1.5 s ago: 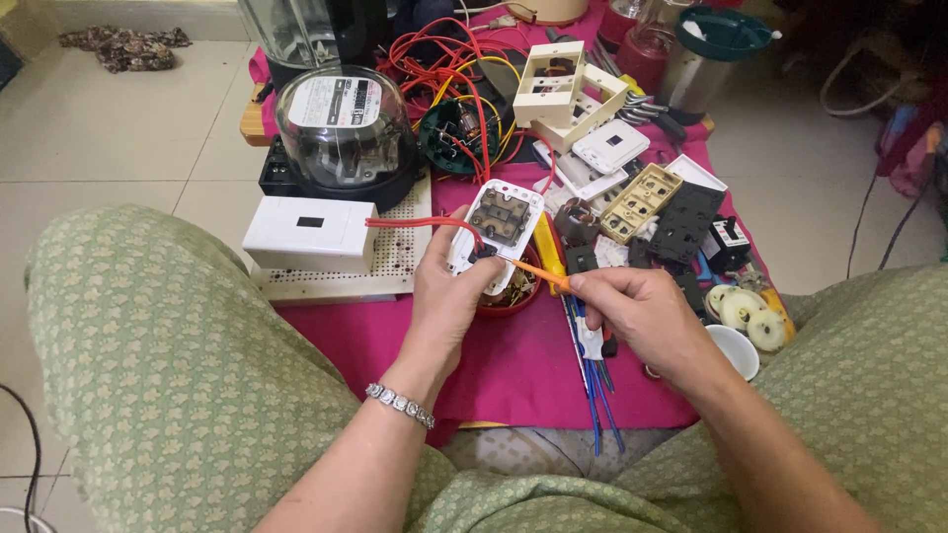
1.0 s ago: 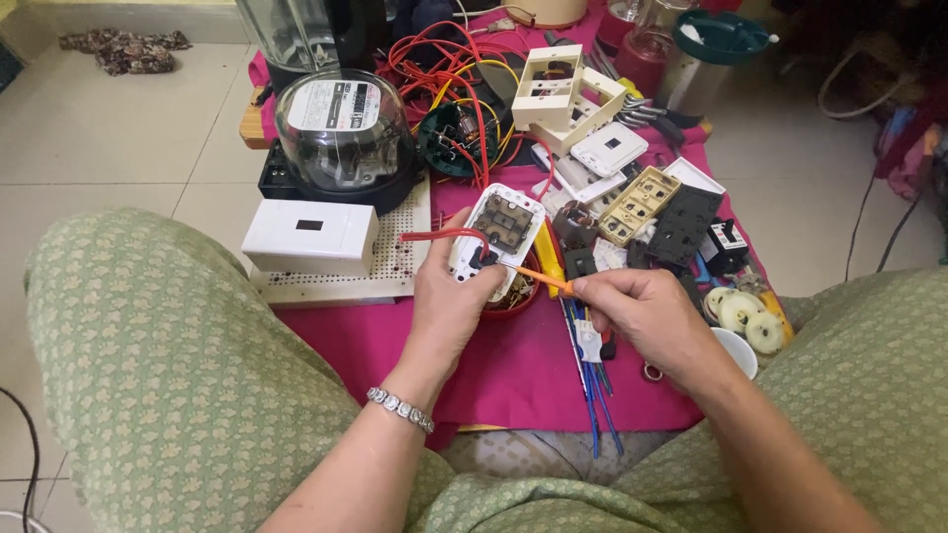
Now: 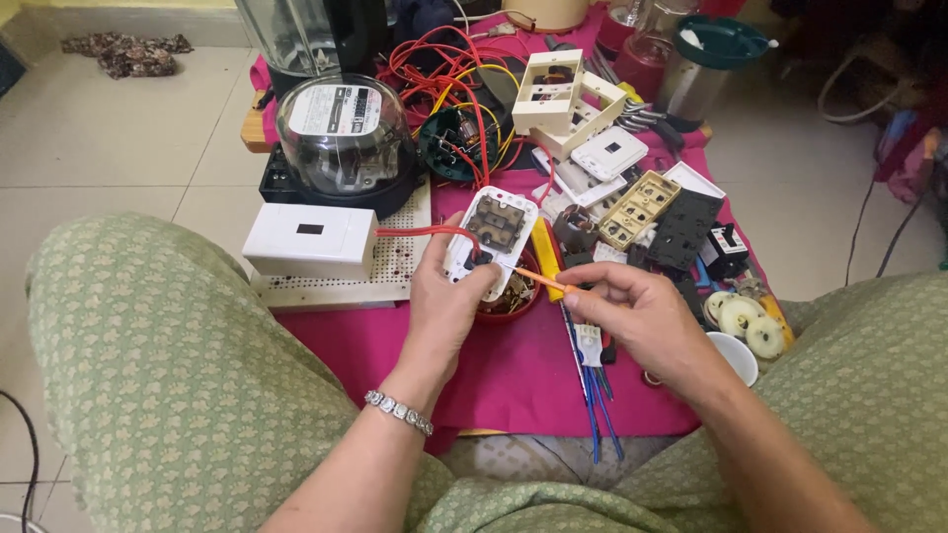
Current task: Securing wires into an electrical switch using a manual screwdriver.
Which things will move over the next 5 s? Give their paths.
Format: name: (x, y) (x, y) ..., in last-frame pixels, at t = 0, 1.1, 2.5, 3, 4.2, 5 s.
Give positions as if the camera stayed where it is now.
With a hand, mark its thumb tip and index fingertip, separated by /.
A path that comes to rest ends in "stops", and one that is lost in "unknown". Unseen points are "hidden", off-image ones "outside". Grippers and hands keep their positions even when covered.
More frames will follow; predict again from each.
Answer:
orange screwdriver: (563, 289) (564, 295) (559, 304) (562, 308) (566, 322) (570, 325)
left hand: (499, 277)/(464, 214) (503, 284)/(479, 214) (503, 284)/(485, 211) (501, 289)/(491, 216) stops
right hand: (567, 302)/(560, 274) (563, 312)/(556, 283) (566, 302)/(551, 301) (563, 301)/(554, 306) (561, 296)/(543, 297) (552, 305)/(539, 305)

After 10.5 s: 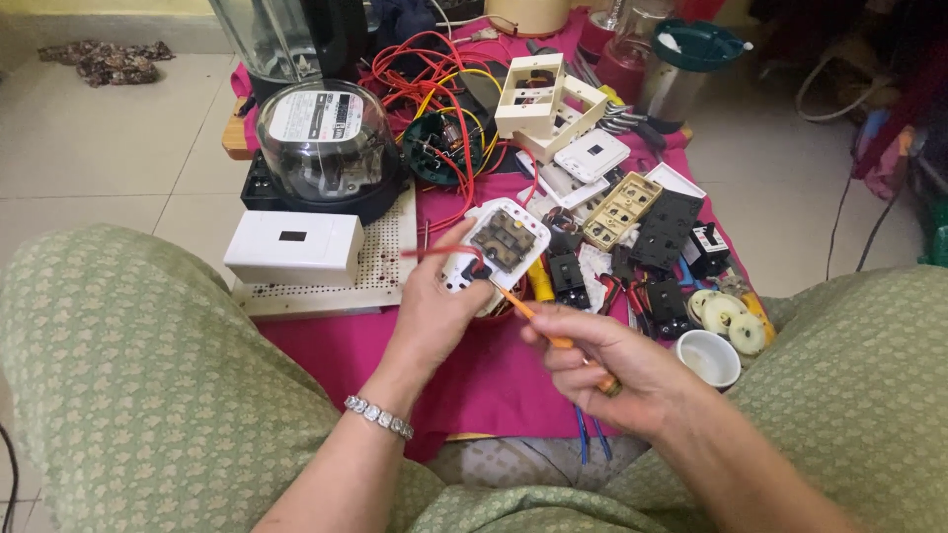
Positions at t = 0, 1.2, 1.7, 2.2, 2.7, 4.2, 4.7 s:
white switch plate with red wires: (496, 250) (469, 250) (494, 256) stops
orange screwdriver: (552, 335) (536, 304) (527, 306) stops
left hand: (482, 290)/(473, 225) (467, 275)/(439, 236) (481, 271)/(473, 241) (479, 276)/(473, 246) (477, 276)/(472, 249) (477, 279)/(472, 250) (480, 283)/(477, 249)
right hand: (543, 322)/(530, 321) (525, 309)/(522, 289) (528, 313)/(517, 289) (520, 317)/(512, 293) (526, 319)/(515, 295) (525, 300)/(515, 291) (521, 317)/(505, 294)

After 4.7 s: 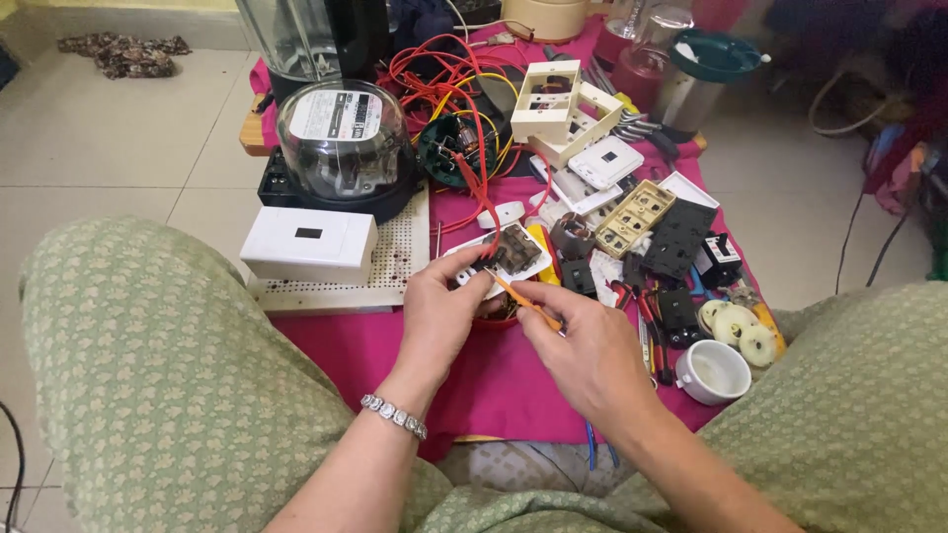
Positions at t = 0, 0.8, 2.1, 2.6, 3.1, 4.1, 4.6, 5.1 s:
orange screwdriver: (538, 311) (534, 313) (540, 328) (543, 328) (542, 328) (550, 326) (549, 325) (540, 318)
right hand: (531, 318)/(515, 294) (533, 307)/(519, 296) (529, 300)/(525, 313) (535, 297)/(522, 311) (532, 304)/(525, 308) (536, 299)/(523, 306) (536, 308)/(523, 298) (522, 309)/(523, 301)

